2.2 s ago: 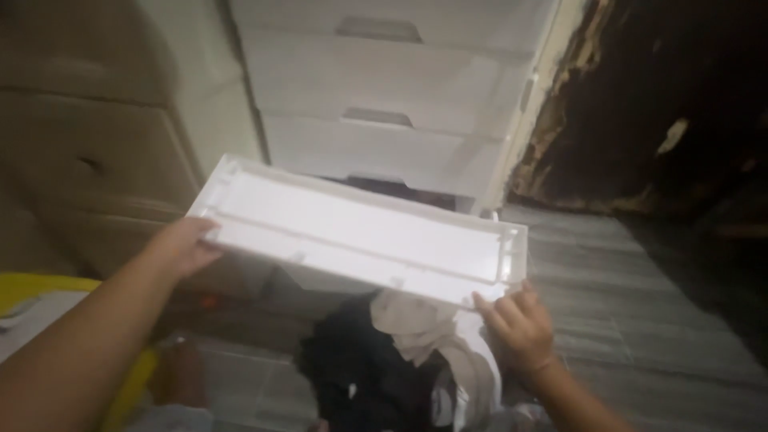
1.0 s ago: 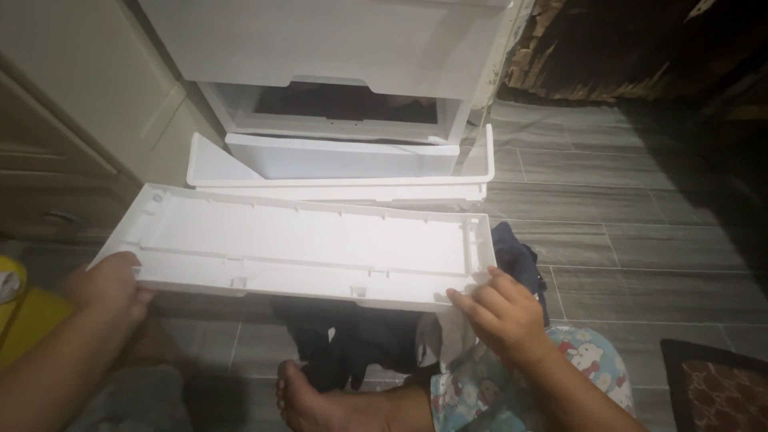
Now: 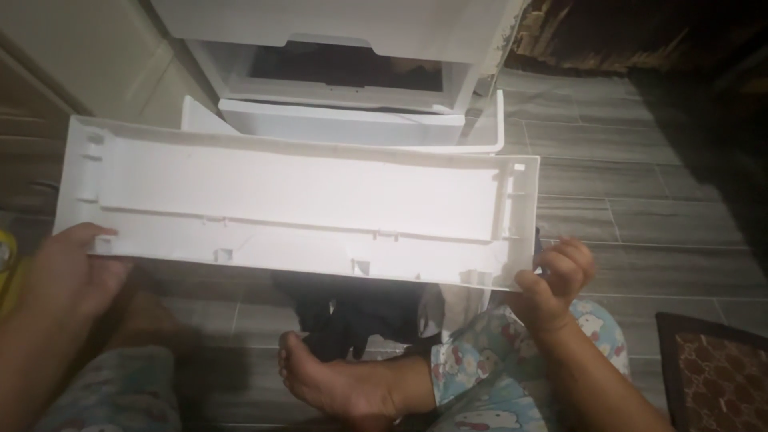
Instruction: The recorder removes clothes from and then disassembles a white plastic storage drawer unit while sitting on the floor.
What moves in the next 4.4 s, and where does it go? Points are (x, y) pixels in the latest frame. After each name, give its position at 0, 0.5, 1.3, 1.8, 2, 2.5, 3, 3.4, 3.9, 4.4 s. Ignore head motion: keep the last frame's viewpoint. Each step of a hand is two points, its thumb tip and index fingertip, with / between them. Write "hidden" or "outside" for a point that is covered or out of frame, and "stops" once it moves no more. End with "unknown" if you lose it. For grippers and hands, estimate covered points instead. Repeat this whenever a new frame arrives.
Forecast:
white plastic drawer front panel: (300, 204) (305, 223) (325, 197) (331, 206) (348, 201) (340, 243) (360, 49) (297, 44) (329, 12) (338, 77)
white plastic drawer bin: (346, 137) (346, 137) (346, 137) (368, 138) (382, 134) (434, 124) (434, 124) (434, 124) (434, 124) (335, 149)
left hand: (107, 230)/(113, 201) (118, 225)/(128, 210) (113, 173)/(131, 178) (374, 143)/(371, 129) (389, 137)/(382, 135) (321, 240)/(310, 210) (295, 87)/(299, 93) (242, 77)/(265, 70) (306, 79)/(305, 105) (318, 164)/(297, 130)
right hand: (502, 265)/(520, 282) (493, 277)/(517, 265) (508, 234)/(522, 198) (519, 222)/(534, 189) (530, 213)/(534, 186) (524, 212)/(528, 191) (465, 206)/(471, 171) (466, 190)/(460, 203) (545, 74)/(516, 79) (507, 68)/(507, 94)

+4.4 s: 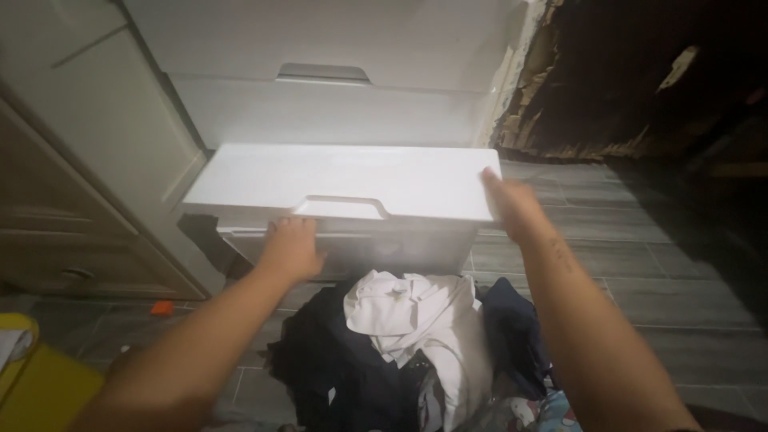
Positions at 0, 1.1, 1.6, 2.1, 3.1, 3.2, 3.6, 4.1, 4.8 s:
white plastic drawer front panel: (348, 182) (334, 380) outside (400, 417) (380, 414) (374, 390) (349, 356) (333, 295) (341, 285)
white plastic drawer bin: (348, 248) (348, 290) (375, 318) (375, 329) (357, 316) (354, 315) (350, 297) (384, 263) (430, 215)
left hand: (329, 253)/(311, 225) (325, 347)/(340, 320) (356, 382)/(360, 372) (361, 376)/(372, 349) (351, 372)/(369, 366) (357, 374)/(369, 367) (377, 287)/(392, 306) (302, 193)/(344, 168) (265, 240)/(299, 219)
right hand: (486, 173)/(490, 192) (476, 376)/(483, 344) outside/(557, 415) (548, 406)/(571, 368) (493, 397)/(510, 341) (484, 371)/(501, 334) (453, 287)/(481, 259) (543, 140)/(519, 87) (590, 253)/(566, 253)

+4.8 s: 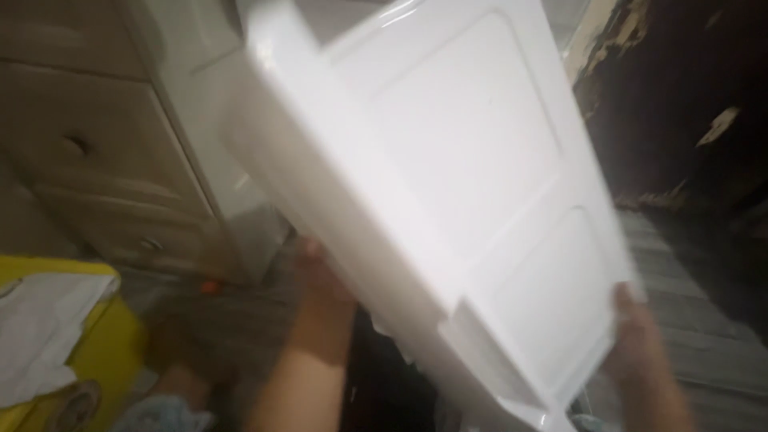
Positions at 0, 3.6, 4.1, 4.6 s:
white plastic drawer front panel: (390, 270) (377, 373) (377, 373) (391, 378)
white plastic drawer bin: (492, 210) (460, 274) (459, 276) (477, 287)
left hand: (343, 217)/(372, 204) (260, 250)/(289, 240) (260, 250)/(287, 238) (285, 244)/(276, 244)

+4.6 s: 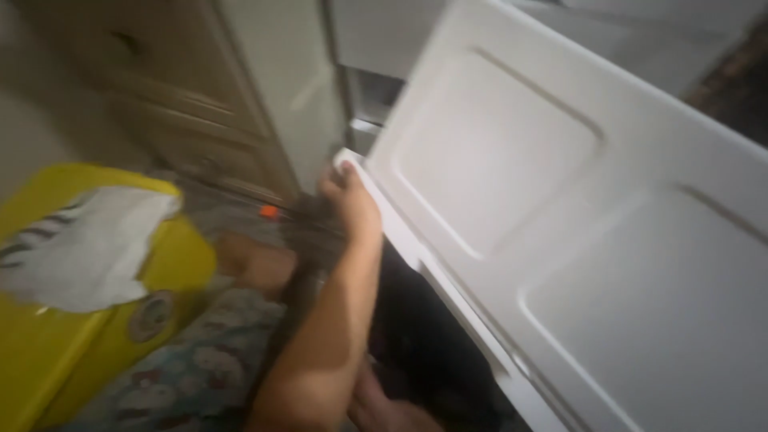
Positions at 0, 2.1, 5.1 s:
white plastic drawer front panel: (462, 318) (418, 310) (449, 299)
white plastic drawer bin: (582, 228) (534, 251) (356, 331)
left hand: (346, 165)/(336, 165) (364, 220)/(335, 217) (417, 190)/(420, 186)
right hand: outside (397, 390)/(391, 395) unknown

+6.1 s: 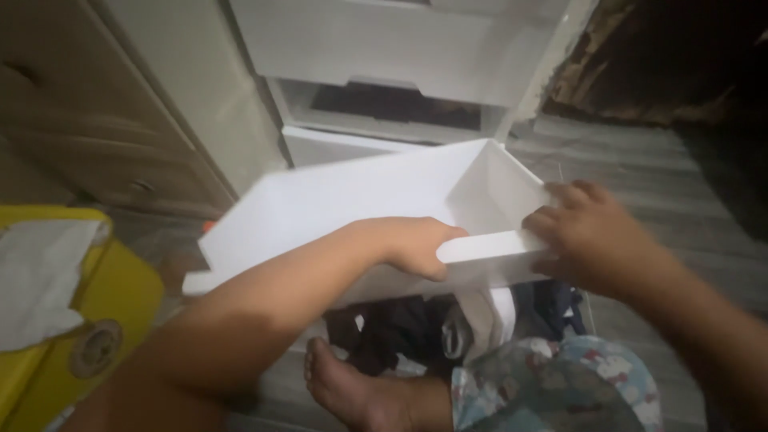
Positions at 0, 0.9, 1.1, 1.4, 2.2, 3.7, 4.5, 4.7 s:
white plastic drawer front panel: (378, 278) (422, 231) (419, 223) (423, 201) (394, 206) (413, 256) (400, 272) (401, 283)
white plastic drawer bin: (372, 210) (426, 179) (417, 169) (422, 152) hidden (407, 193) (350, 204) (358, 218)
left hand: (439, 275)/(470, 253) (191, 162)/(201, 160) (232, 194)/(261, 197) (283, 193)/(299, 182) (286, 195)/(272, 191) (334, 227)/(329, 209) (298, 309)/(240, 228) (310, 315)/(250, 235)
right hand: (543, 277)/(523, 233) (557, 260)/(559, 237) (539, 241)/(540, 214) (520, 232)/(516, 188) (281, 96)/(288, 120) (340, 289)/(337, 257) (323, 344)/(321, 335) (328, 350)/(331, 339)

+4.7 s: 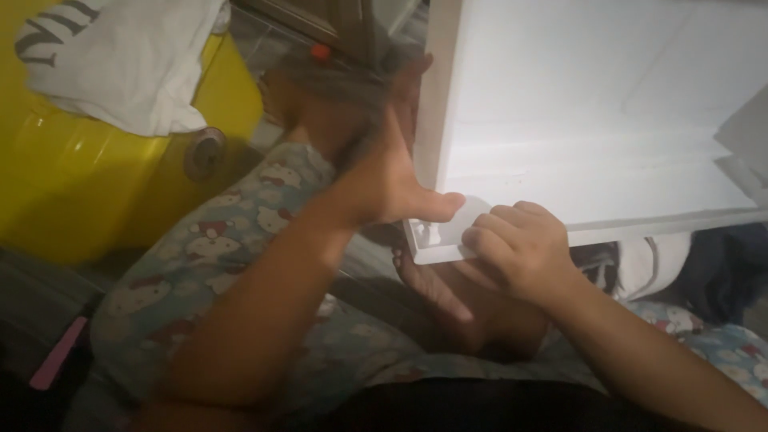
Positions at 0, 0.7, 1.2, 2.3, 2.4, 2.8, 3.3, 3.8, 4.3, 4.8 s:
white plastic drawer front panel: (612, 210) (628, 217) (625, 246) (628, 188) (577, 210) (553, 190) (590, 231) (617, 234) (659, 208) (513, 117)
white plastic drawer bin: (606, 90) (610, 93) (620, 109) (500, 118) (490, 130) (528, 95) (583, 121) (609, 135) (580, 76) outside
left hand: (454, 203)/(419, 63) (453, 196)/(410, 82) (431, 167)/(426, 93) (331, 159)/(339, 156) (331, 147)/(338, 149) (380, 115)/(376, 86) (586, 37)/outside outside outside outside
right hand: (459, 249)/(477, 243) (464, 262)/(476, 250) (459, 282)/(467, 273) (490, 198)/(506, 152) (675, 176)/(745, 136) outside outside outside/(758, 195) outside/(733, 134) (712, 43)/outside

